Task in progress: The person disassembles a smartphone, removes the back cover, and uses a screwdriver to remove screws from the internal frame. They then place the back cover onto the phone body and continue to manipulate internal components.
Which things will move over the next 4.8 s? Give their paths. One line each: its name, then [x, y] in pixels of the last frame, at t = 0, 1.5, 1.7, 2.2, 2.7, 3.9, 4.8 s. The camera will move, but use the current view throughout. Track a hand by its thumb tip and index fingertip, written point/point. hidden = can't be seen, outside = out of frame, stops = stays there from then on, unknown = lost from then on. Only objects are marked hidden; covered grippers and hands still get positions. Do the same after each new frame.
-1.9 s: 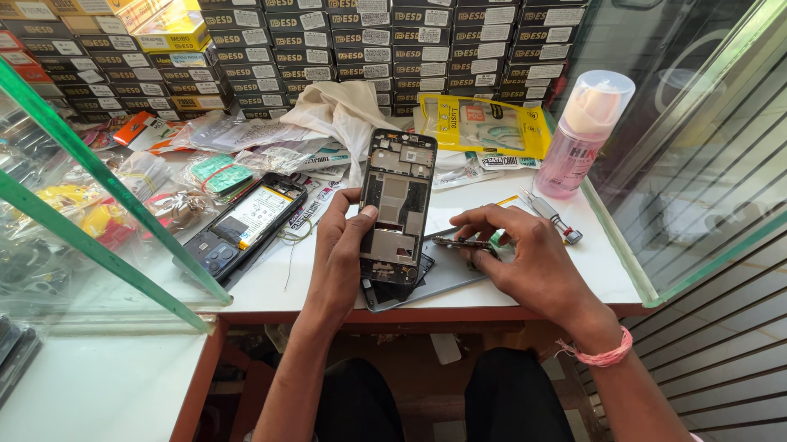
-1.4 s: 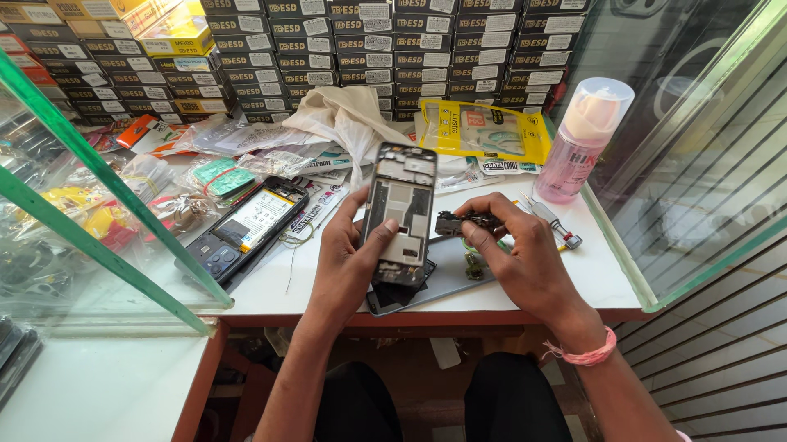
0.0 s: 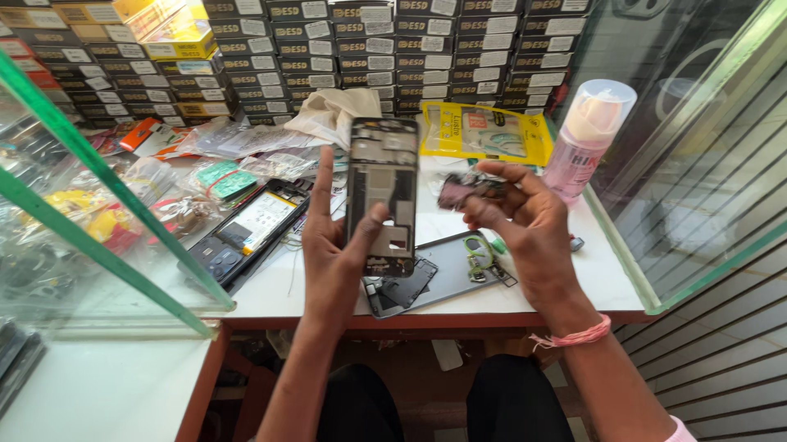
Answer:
black smartphone mid-frame: [382, 198] [422, 220] [427, 224] [429, 228] [427, 224] [433, 239] [431, 238]
phone motherboard: [473, 193] [467, 204] [444, 216] [424, 232] [449, 191] [405, 199] [404, 198]
left hand: [383, 214]/[343, 161] [382, 219]/[408, 197] [403, 237]/[401, 181] [390, 216]/[411, 203] [368, 208]/[420, 207] [376, 208]/[412, 185] [369, 203]/[419, 203]
right hand: [474, 201]/[479, 171] [464, 214]/[465, 184] [450, 226]/[447, 197] [443, 252]/[425, 209] [455, 202]/[454, 180] [426, 218]/[407, 189] [428, 219]/[408, 188]

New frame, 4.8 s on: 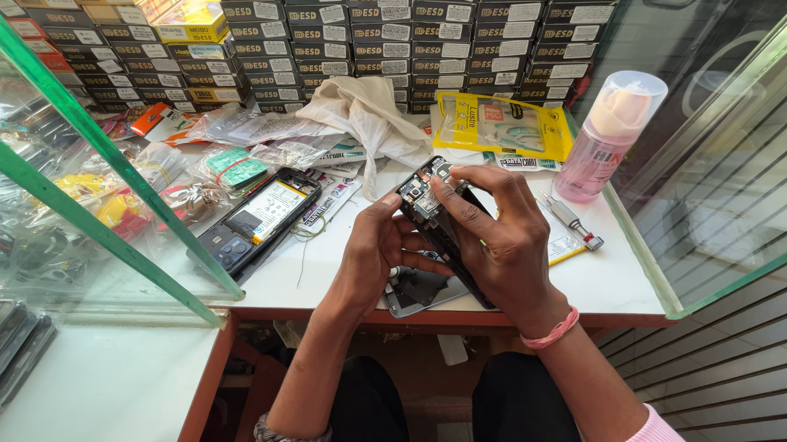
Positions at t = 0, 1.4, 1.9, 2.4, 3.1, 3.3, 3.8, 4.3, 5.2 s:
black smartphone mid-frame: [455, 233] [451, 264] [449, 276] [450, 262] [464, 285] [470, 280] [486, 270] stops
phone motherboard: [428, 190] [435, 205] [443, 218] [439, 209] [451, 231] [463, 222] [476, 214] stops
small camera module: [416, 192] [413, 202] [421, 213] [417, 206] [434, 214] [439, 217] [451, 210] stops
left hand: [392, 194]/[442, 197] [412, 212]/[431, 208] [425, 228]/[444, 213] [423, 221]/[440, 206] [429, 219]/[448, 214] [423, 218]/[432, 195] [437, 223]/[435, 208] [443, 223]/[435, 214] [443, 219]/[427, 209]
right hand: [453, 213]/[434, 180] [469, 210]/[453, 208] [472, 232]/[460, 227] [473, 212]/[466, 204] [466, 250]/[461, 235] [475, 241]/[471, 229] [486, 226]/[480, 206] [485, 227]/[478, 208] [483, 226]/[474, 210]

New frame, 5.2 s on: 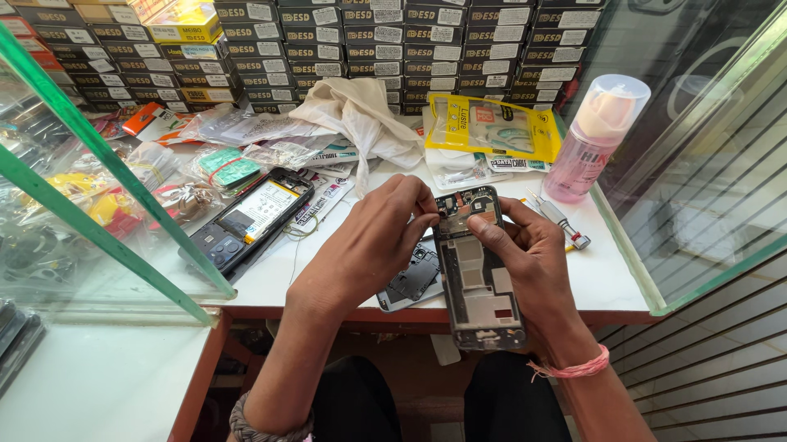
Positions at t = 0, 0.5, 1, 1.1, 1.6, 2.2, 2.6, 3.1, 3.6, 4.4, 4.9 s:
black smartphone mid-frame: [480, 268] [486, 262] [485, 277] [483, 279] [483, 278] [474, 285] [474, 278] stops
phone motherboard: [466, 214] [483, 204] [474, 220] [472, 223] [469, 223] [459, 229] [465, 218] stops
small camera module: [440, 212] [420, 254] [418, 261] [418, 263] [415, 270] stops
left hand: [435, 216]/[419, 206] [415, 243]/[401, 237] [460, 198]/[464, 193] [464, 203]/[467, 197] [459, 206]/[464, 199] [451, 213]/[456, 206] [462, 230]/[459, 202] [462, 232]/[455, 221] [454, 223]/[455, 223] [450, 229]/[459, 215] [452, 214]/[464, 220]
right hand: [474, 224]/[466, 208] [495, 214]/[486, 202] [486, 229]/[478, 214] [483, 232]/[476, 216] [480, 232]/[473, 217] [481, 231]/[466, 222] [489, 221]/[474, 214] [491, 221]/[475, 212] [494, 221]/[479, 213] [500, 220]/[482, 206] [495, 223]/[481, 214]

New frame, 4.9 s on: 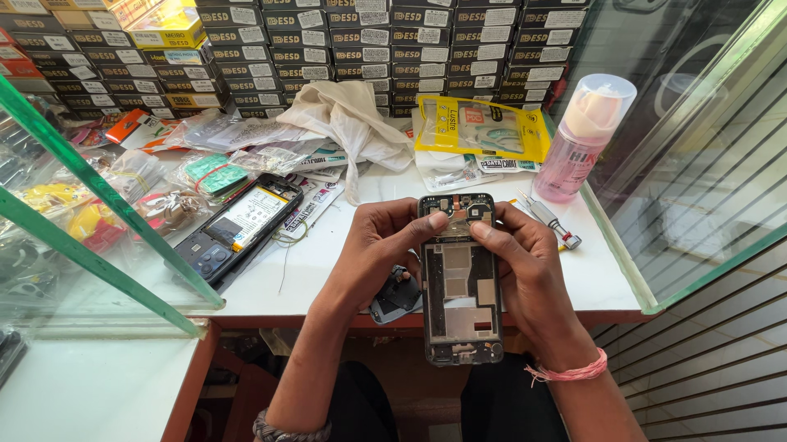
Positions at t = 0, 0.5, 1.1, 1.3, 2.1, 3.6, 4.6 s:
black smartphone mid-frame: [461, 279] [464, 276] [465, 280] [459, 293] [451, 301] [450, 277] [452, 285]
phone motherboard: [457, 219] [461, 216] [461, 219] [452, 231] [440, 244] [457, 218] [456, 226]
left hand: [439, 218]/[452, 224] [436, 216]/[447, 230] [436, 221]/[447, 227] [433, 221]/[440, 235] [429, 224]/[432, 237] [441, 226]/[445, 228] [423, 215]/[432, 238]
right hand: [482, 226]/[468, 217] [482, 225]/[468, 215] [487, 226]/[471, 214] [481, 236]/[466, 224] [462, 252]/[450, 240] [477, 235]/[463, 223] [477, 232]/[467, 224]

